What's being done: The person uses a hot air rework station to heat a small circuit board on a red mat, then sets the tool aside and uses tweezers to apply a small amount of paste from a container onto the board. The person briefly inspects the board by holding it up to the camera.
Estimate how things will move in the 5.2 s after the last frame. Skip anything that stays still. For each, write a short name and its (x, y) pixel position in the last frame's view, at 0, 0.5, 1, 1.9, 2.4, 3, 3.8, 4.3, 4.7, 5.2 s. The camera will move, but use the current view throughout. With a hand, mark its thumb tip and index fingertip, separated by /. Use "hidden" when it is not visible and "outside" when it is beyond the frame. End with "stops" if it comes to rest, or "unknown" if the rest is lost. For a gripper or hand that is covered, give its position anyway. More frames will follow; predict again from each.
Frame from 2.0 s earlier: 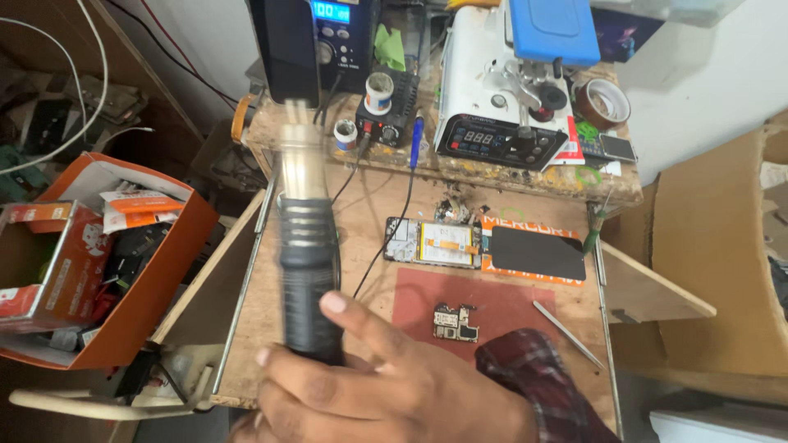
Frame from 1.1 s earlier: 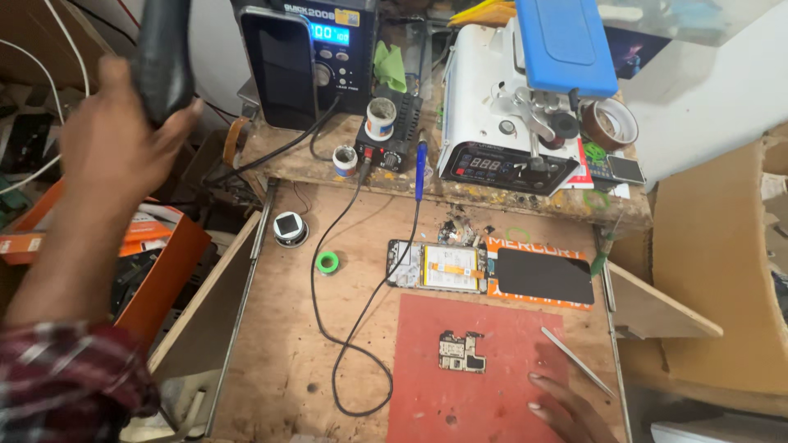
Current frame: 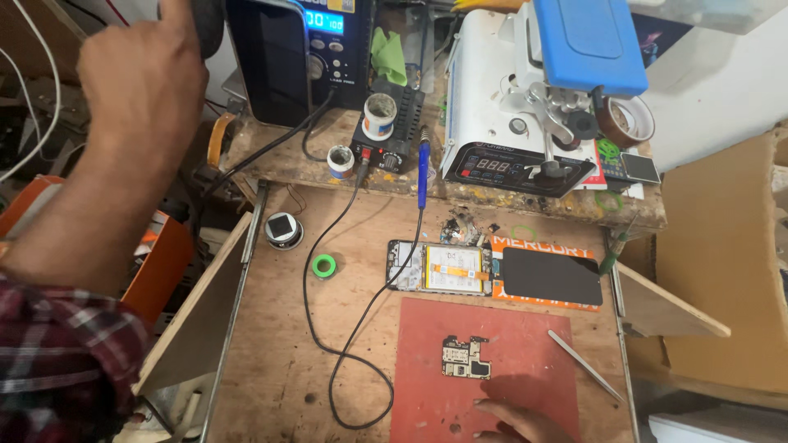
black hot air gun handpiece: (207, 22) (216, 29) (227, 51) (220, 75) stops
smartphone with call screen: (271, 62) (271, 62) (271, 62) (281, 80) (257, 82) (280, 84) (277, 79) (273, 86) stops
left hand: (167, 49)/(156, 4) (231, 71)/outside (279, 100)/(220, 41) (268, 104)/(204, 38) (230, 59)/(198, 17) (246, 27)/(240, 22) (226, 31)/(223, 24) (191, 65)/(195, 27) (217, 89)/(200, 43) (292, 296)/(288, 260)
right hand: (492, 438)/(479, 403) outside/(473, 412) outside/(476, 427) outside outside/(471, 442) outside outside outside/(472, 422) outside/(469, 429) outside/(522, 417)

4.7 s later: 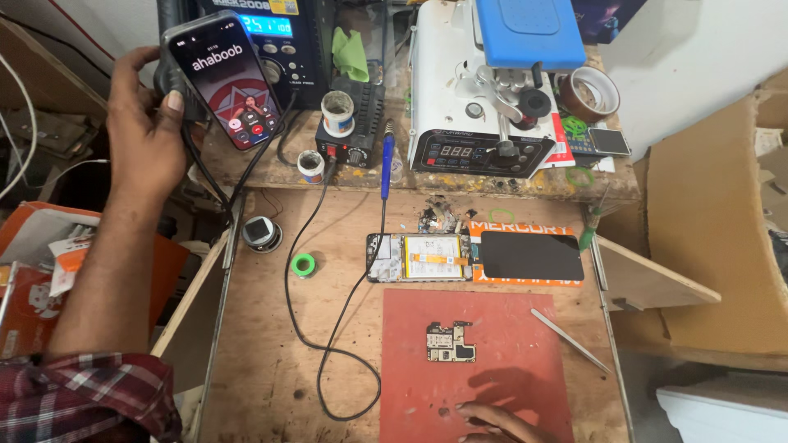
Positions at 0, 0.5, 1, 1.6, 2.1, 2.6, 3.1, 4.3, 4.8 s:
left hand: (176, 99)/(154, 56) (254, 285)/(244, 250) (433, 416)/(438, 373) (434, 423)/(438, 378) (427, 409)/(429, 358) (423, 397)/(424, 351) (425, 394)/(425, 346) (442, 399)/(439, 344) (440, 396)/(437, 344)
right hand: (483, 441)/(465, 410) (511, 422)/(507, 391) (476, 405)/(490, 344) (476, 404)/(481, 356) (471, 390)/(479, 342) (473, 389)/(479, 340) (470, 403)/(474, 342) (474, 434)/(468, 345) (537, 349)/(538, 329)

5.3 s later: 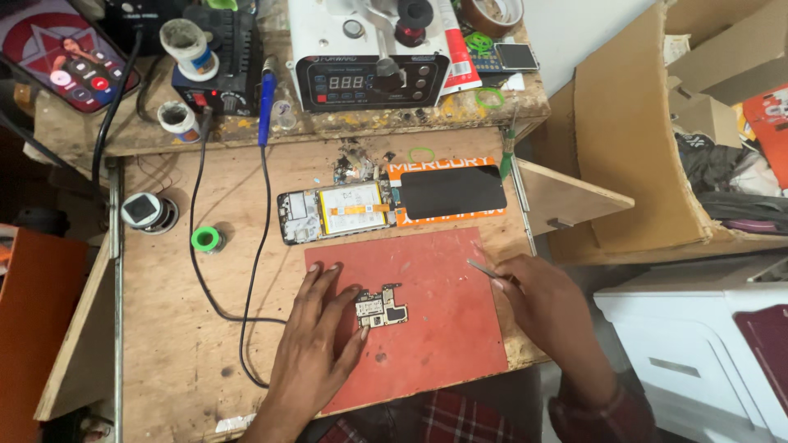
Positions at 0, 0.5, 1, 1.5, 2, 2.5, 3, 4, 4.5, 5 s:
metal tweezers: (495, 276) (515, 334) (475, 335) (468, 333) (472, 329) (472, 330) (468, 332) (474, 325) stops
left hand: (361, 330)/(355, 287) (361, 331)/(355, 291) (367, 336)/(353, 283) (370, 342)/(347, 278) (370, 341)/(345, 277) (368, 343)/(343, 276) (368, 344)/(343, 277) (246, 307)/(246, 280) (247, 307)/(248, 279) (184, 221)/(164, 190)
right hand: (497, 283)/(503, 270) (504, 338)/(509, 331) (476, 340)/(474, 323) (466, 334)/(466, 329) (469, 330)/(468, 325) stops

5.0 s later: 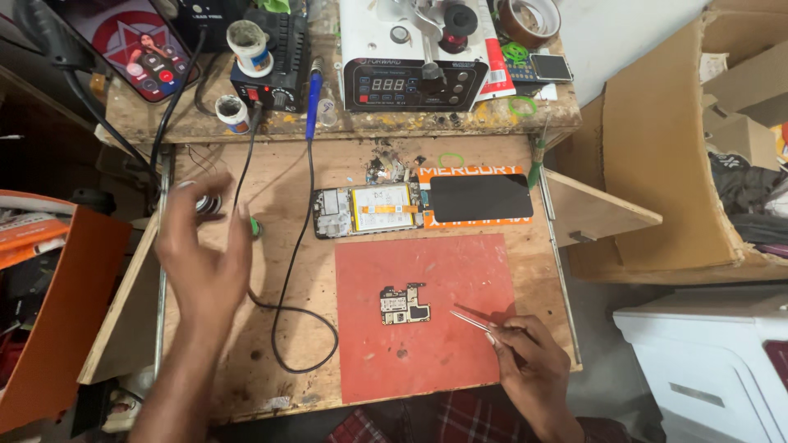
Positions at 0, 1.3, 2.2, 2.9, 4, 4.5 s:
metal tweezers: (490, 330) (498, 339) (466, 379) (473, 378) (478, 372) (488, 365)
small white paste jar with blue label: (233, 113) (233, 139) (417, 356) (413, 350) (415, 355) (400, 340)
left hand: (237, 210)/(224, 181) (259, 144)/(217, 110) (419, 360)/(419, 332) (416, 356)/(414, 322) (427, 374)/(411, 300) (412, 359)/(389, 290)
right hand: (494, 333)/(496, 330) (500, 342)/(502, 335) (469, 385)/(466, 377) (477, 382)/(471, 376) (484, 378)/(483, 368) (495, 372)/(493, 368)

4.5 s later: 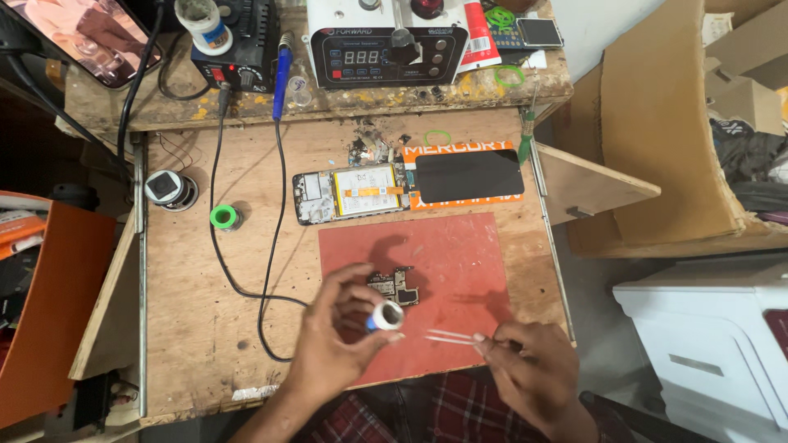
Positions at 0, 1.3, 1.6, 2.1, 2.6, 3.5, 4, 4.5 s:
metal tweezers: (474, 341) (486, 319) (489, 324) (490, 324) (483, 332) (474, 340) (477, 329) (472, 337)
small white paste jar with blue label: (385, 317) (344, 313) (344, 314) (343, 312) stops
left hand: (397, 336)/(371, 268) (358, 327)/(333, 276) (360, 327)/(334, 272) (359, 325)/(332, 272) (359, 325)/(334, 272) stops
right hand: (482, 347)/(478, 343) (485, 324)/(484, 313) (487, 329)/(488, 324) (489, 333)/(492, 329) (481, 339)/(486, 334) (472, 349)/(473, 343) (476, 334)/(477, 330) (470, 342)/(470, 335)

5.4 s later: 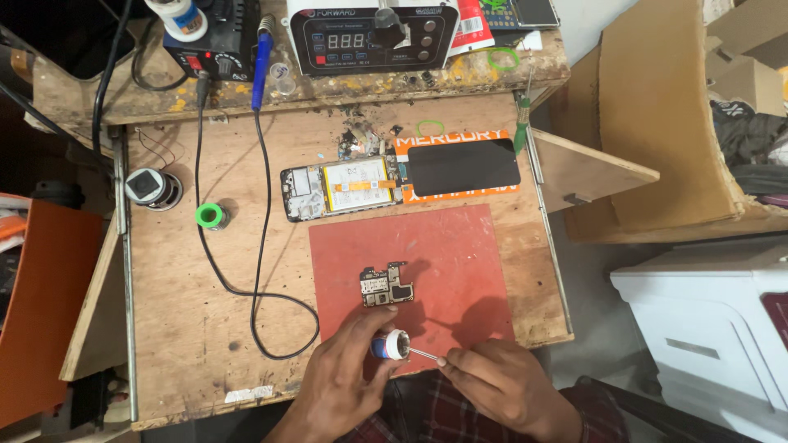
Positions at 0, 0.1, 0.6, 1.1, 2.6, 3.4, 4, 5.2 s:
small white paste jar with blue label: (390, 345) (389, 344) (394, 345) (391, 341) (389, 340) (393, 342) (390, 341) (324, 295)
left hand: (393, 360)/(389, 309) (389, 360)/(385, 308) (399, 359)/(384, 307) (402, 355)/(376, 301) (402, 356)/(369, 294) (400, 359)/(379, 299) (402, 356)/(374, 296) (337, 304)/(310, 271)
right hand: (445, 372)/(451, 365) (452, 379)/(451, 366) (446, 376)/(446, 367) (453, 371)/(451, 366) (451, 366)/(438, 349) (440, 376)/(440, 346) (442, 373)/(438, 348) (434, 352)/(432, 337)

